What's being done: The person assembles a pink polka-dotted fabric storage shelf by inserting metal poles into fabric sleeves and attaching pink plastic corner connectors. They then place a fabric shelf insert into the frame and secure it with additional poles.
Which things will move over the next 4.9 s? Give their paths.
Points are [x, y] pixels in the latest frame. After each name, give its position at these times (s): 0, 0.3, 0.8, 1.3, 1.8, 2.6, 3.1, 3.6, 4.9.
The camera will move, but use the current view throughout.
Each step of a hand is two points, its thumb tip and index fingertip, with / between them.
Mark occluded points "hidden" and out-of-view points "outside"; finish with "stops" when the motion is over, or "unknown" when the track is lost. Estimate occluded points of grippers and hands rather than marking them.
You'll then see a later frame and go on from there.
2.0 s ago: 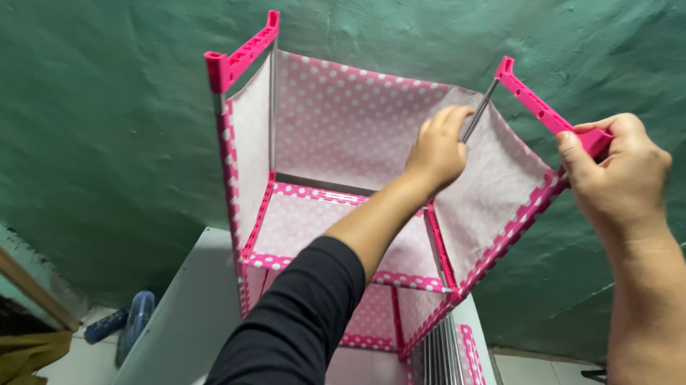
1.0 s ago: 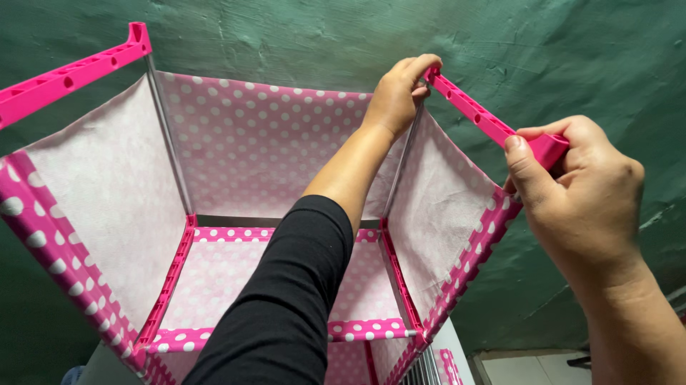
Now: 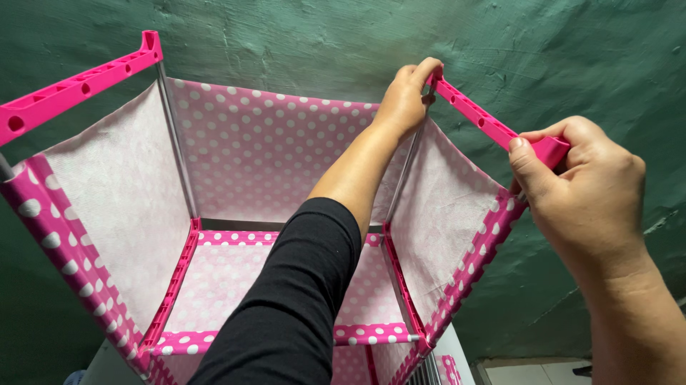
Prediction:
pink plastic connector bar: [487, 124] [490, 124] [492, 123] [488, 120] [492, 122] [493, 119] [494, 121] [498, 116] [495, 121]
left hand: [427, 94]/[441, 67] [426, 94]/[442, 68] [421, 92]/[439, 65] [421, 90]/[439, 56] [421, 96]/[430, 60] [425, 87]/[428, 70] [422, 82]/[429, 74] [426, 83]/[422, 75] [427, 90]/[424, 77]
right hand: [513, 137]/[523, 142] [518, 139]/[529, 146] [517, 140]/[526, 145] [511, 139]/[520, 140] [521, 140]/[532, 143] [527, 139]/[539, 138] [528, 140]/[539, 135] [532, 136]/[542, 135] [530, 142]/[543, 141]

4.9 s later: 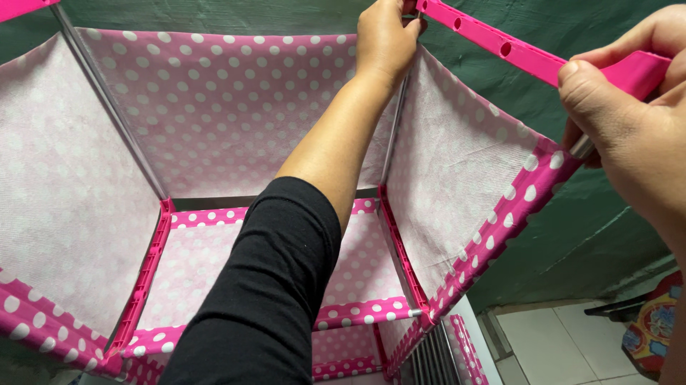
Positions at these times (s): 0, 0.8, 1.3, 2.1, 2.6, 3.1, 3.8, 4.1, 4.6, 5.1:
pink plastic connector bar: [514, 51] [519, 62] [528, 59] [527, 62] [513, 52] [519, 78] stops
pink polka-dot shelf frame: [273, 265] [275, 272] [269, 285] [269, 285] [269, 285] [269, 285] [267, 302] [263, 301] [282, 277] [282, 274]
left hand: [422, 19]/[417, 2] [411, 29]/outside [444, 94]/[510, 30] [456, 85]/[515, 35] [565, 208]/[557, 56] [508, 225]/[455, 92] outside outside/[383, 356] [429, 344]/[417, 345] [429, 346]/[418, 347]
right hand: [575, 73]/[592, 70] [597, 55]/[587, 88] [660, 46]/[610, 75] [654, 52]/[615, 84] [614, 72]/[588, 91] outside [459, 299]/[473, 290] [456, 299]/[469, 290] [455, 298]/[461, 292] [459, 295]/[470, 287]

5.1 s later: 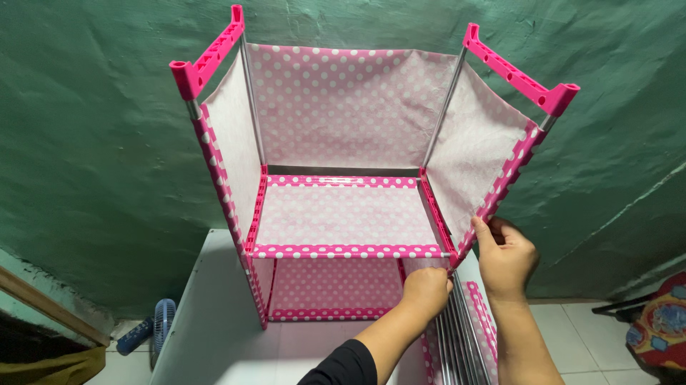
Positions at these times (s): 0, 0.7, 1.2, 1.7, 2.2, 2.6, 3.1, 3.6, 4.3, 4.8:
polka-dot fabric shelf insert: [478, 332] [478, 332] [478, 332] [478, 332] [478, 332] [478, 332] [487, 354] [453, 383] outside outside
bundle of metal poles: [458, 337] [458, 337] [458, 337] [458, 337] [458, 337] [457, 337] [454, 333] [453, 353] outside outside
left hand: [450, 281]/[441, 284] [449, 282]/[443, 283] [300, 335]/[302, 323] outside outside outside outside/[443, 374] outside outside/[319, 368] outside
right hand: [477, 219]/[485, 217] [478, 221]/[487, 219] [505, 296]/[509, 288] outside/[460, 373] [489, 382]/[495, 371] [448, 364]/[490, 360] [443, 366]/[468, 361] [441, 371]/[452, 372] outside outside

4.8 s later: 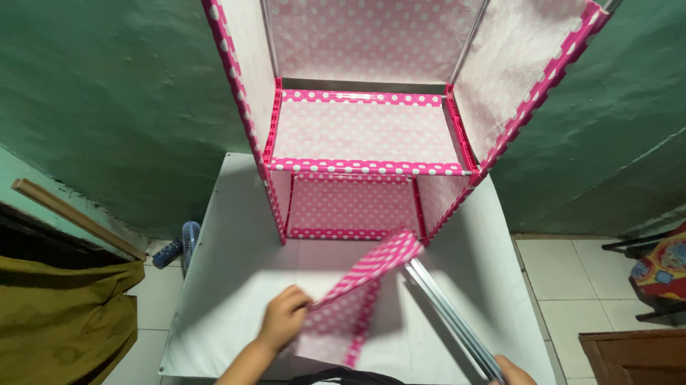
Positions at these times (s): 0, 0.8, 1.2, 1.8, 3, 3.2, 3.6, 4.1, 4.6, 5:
polka-dot fabric shelf insert: [348, 299] [339, 311] [343, 305] [337, 297] [382, 255] [342, 251] [315, 259] [280, 295] [298, 269] [281, 276]
bundle of metal poles: [456, 321] [376, 277] [359, 301] stops
metal pole: hidden hidden hidden [424, 298] [461, 288] [460, 298] [454, 288] [416, 270] [419, 288] [426, 288]
left hand: [302, 307]/[311, 303] [285, 332]/[290, 327] [290, 312]/[293, 304] [290, 315]/[298, 303] [350, 288]/[370, 284] [337, 324]/[355, 319] [293, 320]/[294, 294] [270, 337]/[275, 329] [302, 274]/[312, 269] [308, 273]/[320, 272]
right hand: [486, 383]/[489, 372] [406, 284]/[402, 264] [403, 270]/[408, 260] [396, 279]/[395, 273] [491, 279]/[498, 282] [484, 288]/[502, 295] [472, 284]/[466, 274] [463, 275]/[460, 265] [470, 285]/[464, 277] [483, 287]/[476, 280]

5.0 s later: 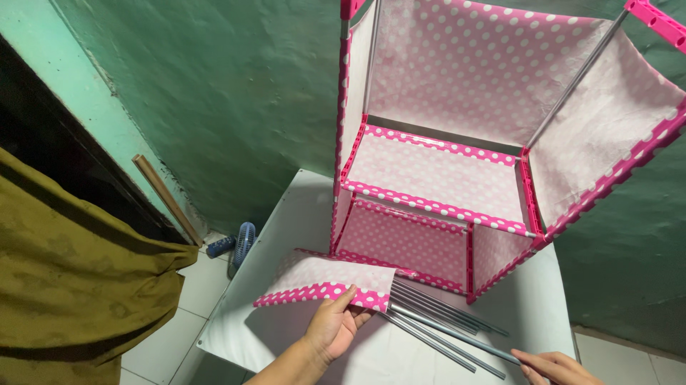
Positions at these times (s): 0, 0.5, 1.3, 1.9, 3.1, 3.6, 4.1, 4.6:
polka-dot fabric shelf insert: [327, 280] [335, 284] [320, 282] [360, 311] [372, 340] [363, 330] stops
metal pole: [463, 337] [465, 345] [414, 321] [346, 339] [373, 356] stops
metal pole: hidden hidden hidden hidden [451, 349] [464, 329] [498, 357] [502, 358]
left hand: [350, 287]/[361, 289] [361, 296]/[371, 299] [363, 303]/[376, 310] [373, 379]/[368, 368] [369, 311]/[375, 296] [363, 292]/[368, 290] [358, 292]/[363, 291] [357, 292]/[361, 290]
right hand: [523, 359]/[516, 349] [486, 360]/[484, 333] [509, 344]/[507, 328] [434, 354]/[432, 344] [434, 354]/[438, 347] [499, 362]/[500, 350] outside outside

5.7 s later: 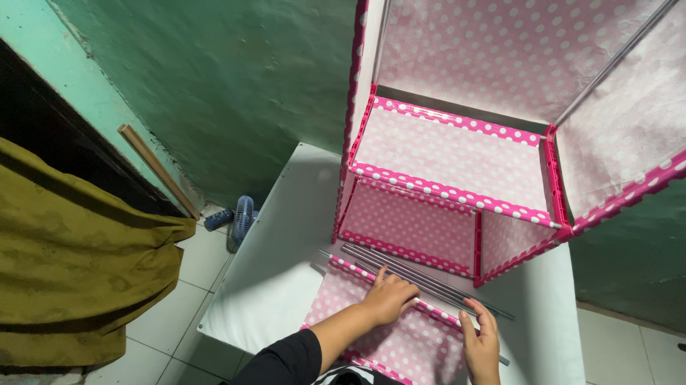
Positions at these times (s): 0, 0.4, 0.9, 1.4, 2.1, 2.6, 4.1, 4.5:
polka-dot fabric shelf insert: [391, 326] [387, 326] [385, 328] [385, 331] [387, 340] [382, 317] [554, 83] [531, 65]
metal pole: [370, 366] [370, 366] [370, 366] [370, 366] outside hidden [547, 129] [511, 127]
metal pole: [394, 289] [397, 286] [400, 289] [404, 286] [400, 296] [386, 290] [631, 23] outside
left hand: [417, 304]/[415, 297] [402, 292]/[404, 278] [321, 265]/[329, 244] [308, 282]/[308, 267] [314, 333]/[302, 316] [326, 275]/[329, 267] outside outside
right hand: [465, 316]/[469, 303] [472, 321]/[468, 314] [465, 323]/[464, 314] [466, 314]/[477, 300] [451, 361]/[456, 350] [448, 313]/[444, 297] [611, 19]/[614, 19] outside

